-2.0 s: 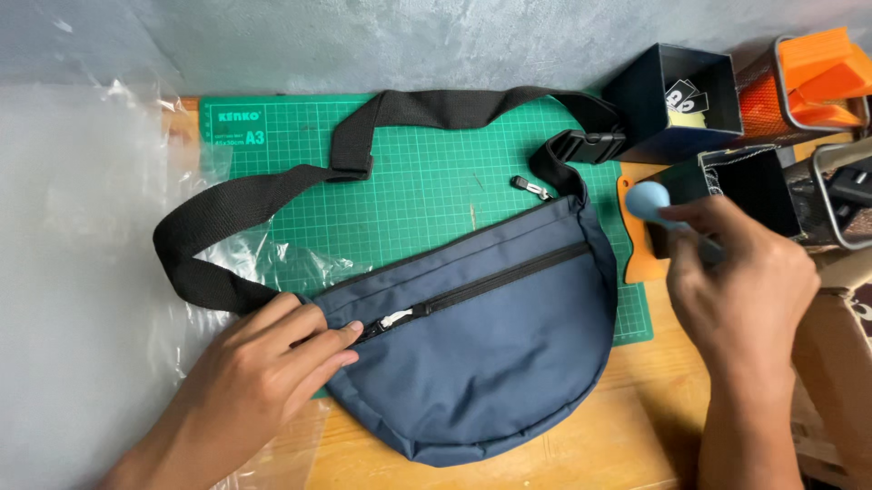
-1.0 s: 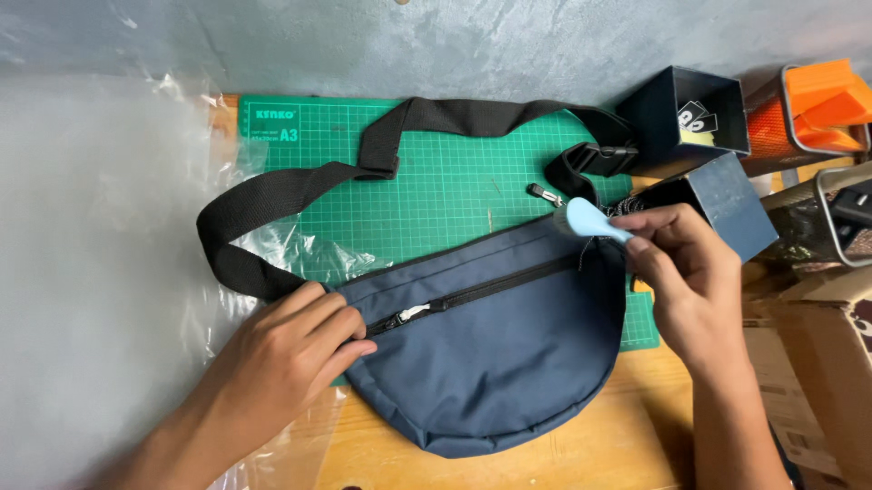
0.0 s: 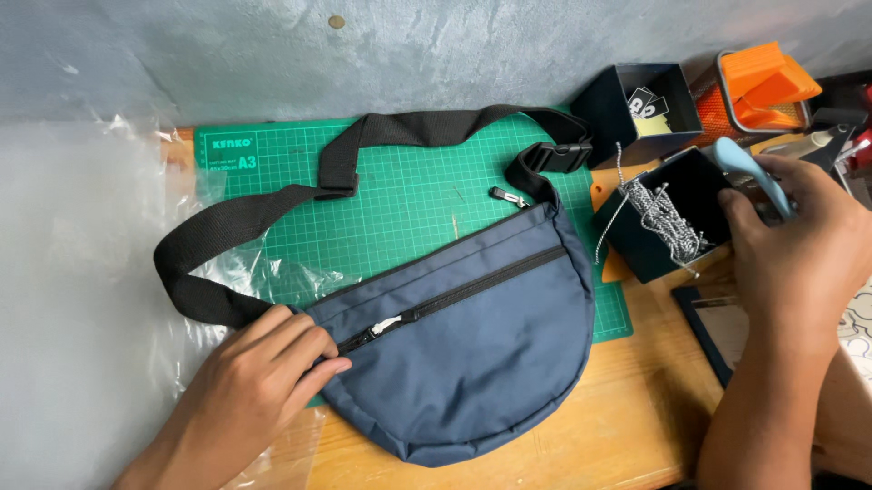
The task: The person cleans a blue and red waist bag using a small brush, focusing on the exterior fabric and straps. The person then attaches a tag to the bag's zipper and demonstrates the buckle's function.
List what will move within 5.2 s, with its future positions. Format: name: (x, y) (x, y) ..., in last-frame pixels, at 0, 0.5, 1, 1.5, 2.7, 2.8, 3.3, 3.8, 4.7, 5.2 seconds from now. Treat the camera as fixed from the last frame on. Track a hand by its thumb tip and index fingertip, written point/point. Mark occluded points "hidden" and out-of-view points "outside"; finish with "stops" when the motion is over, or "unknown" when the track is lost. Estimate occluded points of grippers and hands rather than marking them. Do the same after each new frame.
blue and red waist bag with black strap: (456, 338) (456, 338) (462, 335) (466, 330) (462, 336) (464, 332) (452, 317) (462, 315) (471, 305) (468, 307)
small light blue brush: (749, 169) (565, 245) (369, 309) (386, 274) (556, 264) (578, 232) (484, 246) (478, 246) (361, 319) (356, 283)
left hand: (351, 360)/(319, 371) (351, 356)/(319, 373) (360, 364)/(322, 359) (367, 364)/(301, 351) (354, 364)/(321, 347) (354, 361)/(319, 351) (352, 363)/(333, 329) (350, 353)/(334, 315) (309, 309)/(321, 268) (325, 327)/(321, 291)
right hand: (732, 195)/(757, 162) (590, 257)/(571, 233) (401, 315)/(374, 297) (412, 280)/(392, 270) (577, 279)/(566, 262) (600, 242)/(588, 227) (504, 266)/(493, 251) (496, 262)/(489, 250) (385, 319)/(360, 307) (383, 274)/(363, 274)

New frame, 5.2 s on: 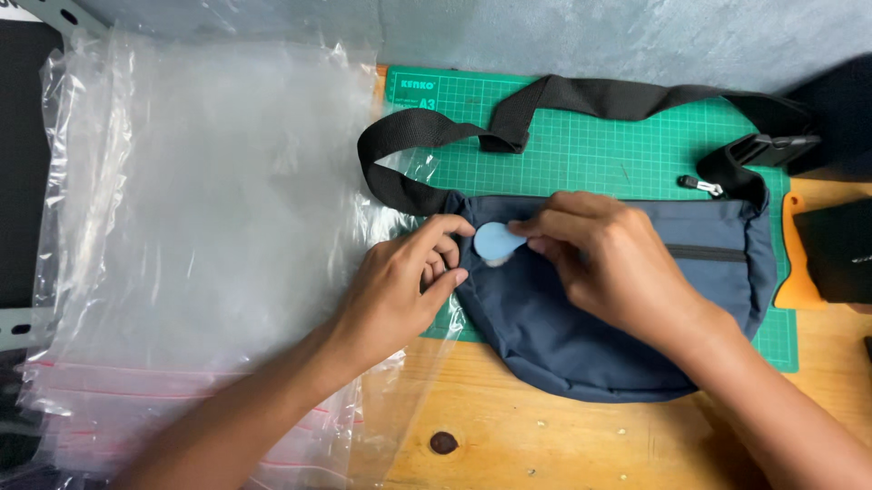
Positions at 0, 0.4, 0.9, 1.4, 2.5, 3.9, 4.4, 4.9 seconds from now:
blue and red waist bag with black strap: (610, 293) (617, 293) (612, 296) (599, 299) (608, 313) (592, 304) (594, 303) (616, 297)
small light blue brush: (504, 241) (556, 373) (517, 255) (743, 262) (560, 379) (763, 233) (675, 214) (369, 322)
left hand: (462, 275)/(469, 240) (462, 269)/(480, 265) (488, 312)/(476, 269) (486, 314)/(475, 279) (474, 328)/(458, 337) (493, 340)/(482, 329) (493, 341)/(483, 324) (558, 455)/(498, 442)
right hand: (532, 238)/(513, 234) (577, 360)/(560, 370) (540, 274)/(529, 252) (770, 279)/(759, 263) (583, 381)/(562, 374) (772, 255)/(771, 240) (687, 236)/(687, 210) (396, 329)/(377, 314)

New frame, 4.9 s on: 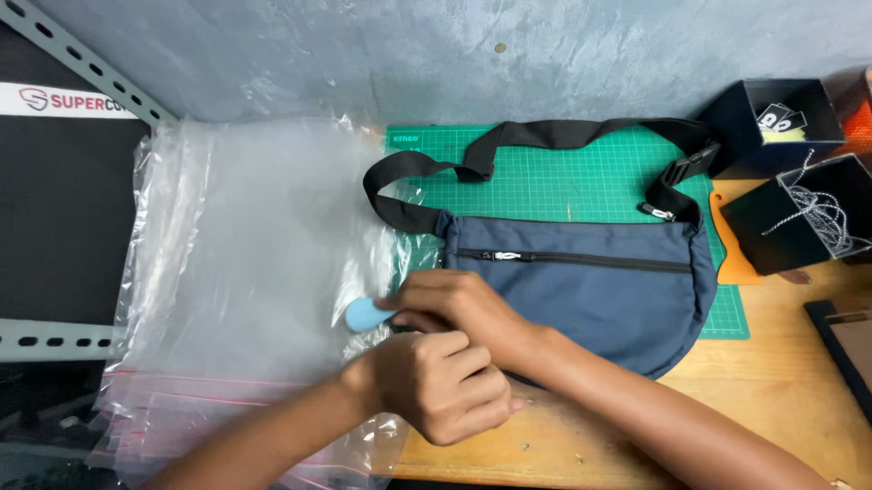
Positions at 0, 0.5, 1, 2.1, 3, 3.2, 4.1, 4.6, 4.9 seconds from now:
blue and red waist bag with black strap: (579, 293) (579, 293) (567, 298) (573, 311) (643, 336) (642, 341) (640, 346) (540, 326) (545, 330)
small light blue brush: (372, 314) (522, 265) (642, 225) (634, 298) (420, 220) (445, 221) (473, 263) (699, 168) (688, 245)
left hand: (527, 401)/(480, 401) (599, 312)/(565, 306) (481, 268)/(466, 275) (413, 134)/(393, 110) (542, 354)/(531, 298) (540, 360)/(529, 299) (528, 350)/(533, 301) (509, 315)/(449, 273) (586, 379)/(560, 279)
right hand: (393, 318)/(379, 310) (412, 309)/(406, 307) (647, 235)/(647, 219) (649, 307)/(647, 317) (434, 209)/(429, 207) (458, 208)/(454, 212) (484, 252)/(485, 250) (689, 198)/(708, 178) (704, 261)/(692, 250)

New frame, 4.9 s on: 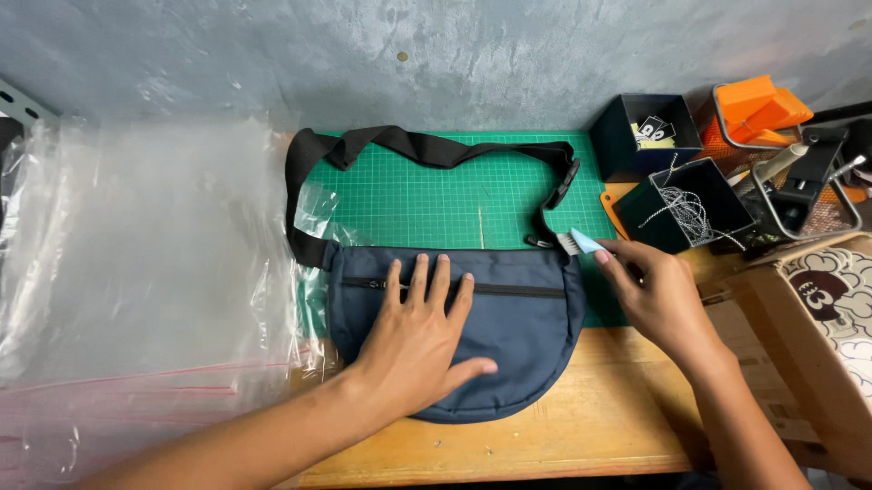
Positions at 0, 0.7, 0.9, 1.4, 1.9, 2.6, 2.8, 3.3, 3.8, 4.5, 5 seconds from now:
blue and red waist bag with black strap: (461, 329) (563, 193) (405, 177) (391, 294) (364, 265) (367, 265) (365, 266) (362, 263) (371, 262) (362, 263) (361, 263)
small light blue brush: (585, 244) (653, 228) (659, 228) (594, 257) (634, 182) (502, 284) (501, 301) (613, 223) (604, 253) (575, 267) (605, 242)
left hand: (497, 373)/(470, 278) (417, 180)/(424, 218) (244, 176)/(275, 178) (383, 269)/(393, 224) (444, 318)/(445, 256) (465, 396)/(453, 371) (479, 394)/(457, 366) (524, 266)/(503, 224) (518, 316)/(481, 331) (491, 317)/(464, 349) (475, 340)/(450, 354)
right hand: (597, 257)/(589, 248) (657, 244)/(637, 242) (660, 244)/(640, 241) (580, 291)/(590, 246) (623, 206)/(644, 161) (523, 295)/(502, 270) (519, 316)/(495, 289) (622, 231)/(619, 210) (613, 261)/(603, 240) (588, 279)/(581, 261) (615, 256)/(611, 240)

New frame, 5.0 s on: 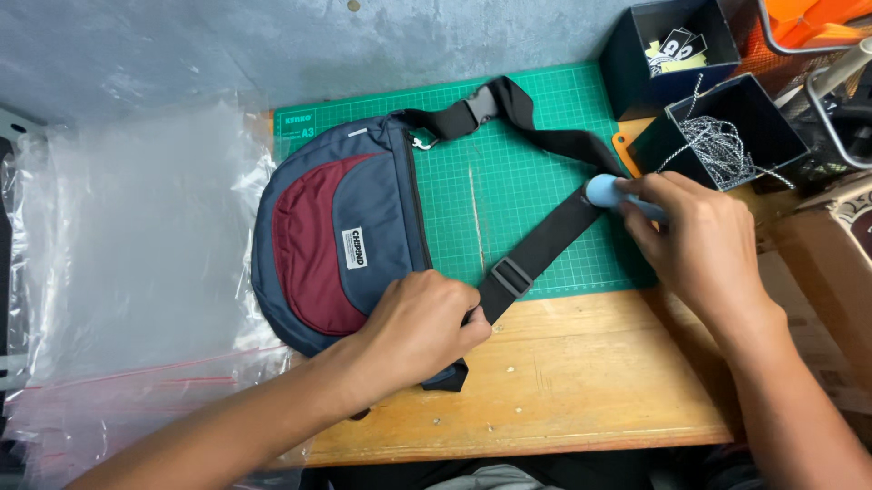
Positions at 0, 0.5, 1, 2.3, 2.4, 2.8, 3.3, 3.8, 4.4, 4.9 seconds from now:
blue and red waist bag with black strap: (343, 245) (344, 245) (345, 248) (355, 249) (355, 245) (392, 254) (419, 248) (419, 249) (421, 240) (425, 237)
small light blue brush: (616, 195) (545, 258) (575, 188) (556, 175) (546, 192) (558, 178) (537, 209) (492, 253) (527, 207) (550, 174)
left hand: (473, 314)/(447, 330) (506, 298)/(483, 301) (501, 346)/(469, 363) (416, 367)/(374, 381) (401, 361)/(359, 378) (370, 374)/(322, 383) (341, 381)/(299, 396) (343, 366)/(308, 379) (427, 308)/(432, 266) (426, 291)/(426, 277)
right hand: (629, 210)/(624, 191) (556, 265)/(547, 254) (590, 205)/(581, 181) (568, 183)/(563, 163) (559, 201)/(550, 183) (575, 189)/(563, 171) (552, 228)/(543, 207) (502, 264)/(493, 249) (539, 223)/(530, 207) (563, 187)/(557, 175)

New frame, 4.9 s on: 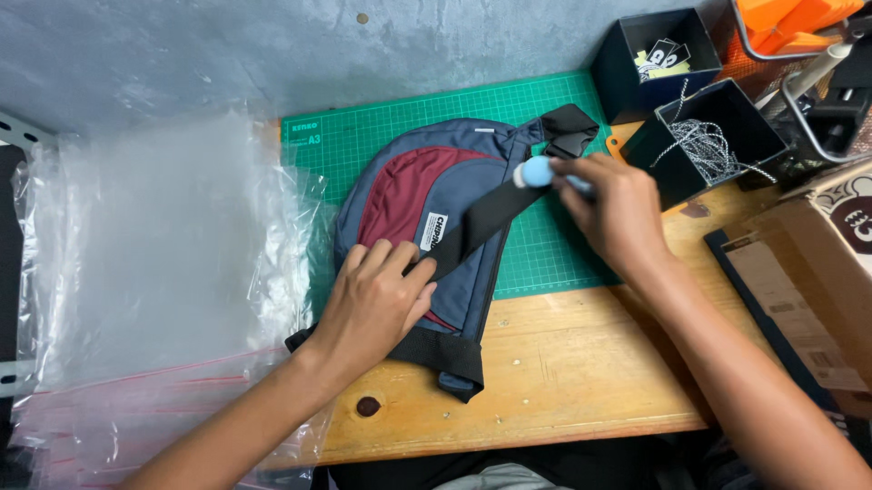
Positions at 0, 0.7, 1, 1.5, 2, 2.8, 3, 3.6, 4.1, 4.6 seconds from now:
blue and red waist bag with black strap: (428, 234) (429, 232) (426, 236) (424, 232) (422, 237) (413, 225) (413, 229) (423, 243) (412, 252) (412, 234)
small light blue brush: (545, 173) (449, 244) (564, 183) (483, 192) (480, 196) (432, 267) (483, 236) (522, 197) (639, 218) (487, 287)
left hand: (430, 287)/(430, 273) (395, 247)/(395, 251) (377, 268)/(377, 275) (375, 274)/(380, 286) (377, 277)/(388, 275) (392, 256)/(407, 213) (413, 252)/(420, 200) (469, 167)/(500, 136) (544, 139)/(566, 58) (420, 195)/(405, 144)
right hand: (558, 185)/(552, 173) (472, 253)/(456, 244) (572, 193)/(575, 189) (504, 207)/(498, 195) (494, 211)/(491, 202) (463, 280)/(451, 278) (509, 250)/(494, 226) (545, 223)/(537, 196) (643, 220)/(632, 201) (475, 315)/(480, 250)

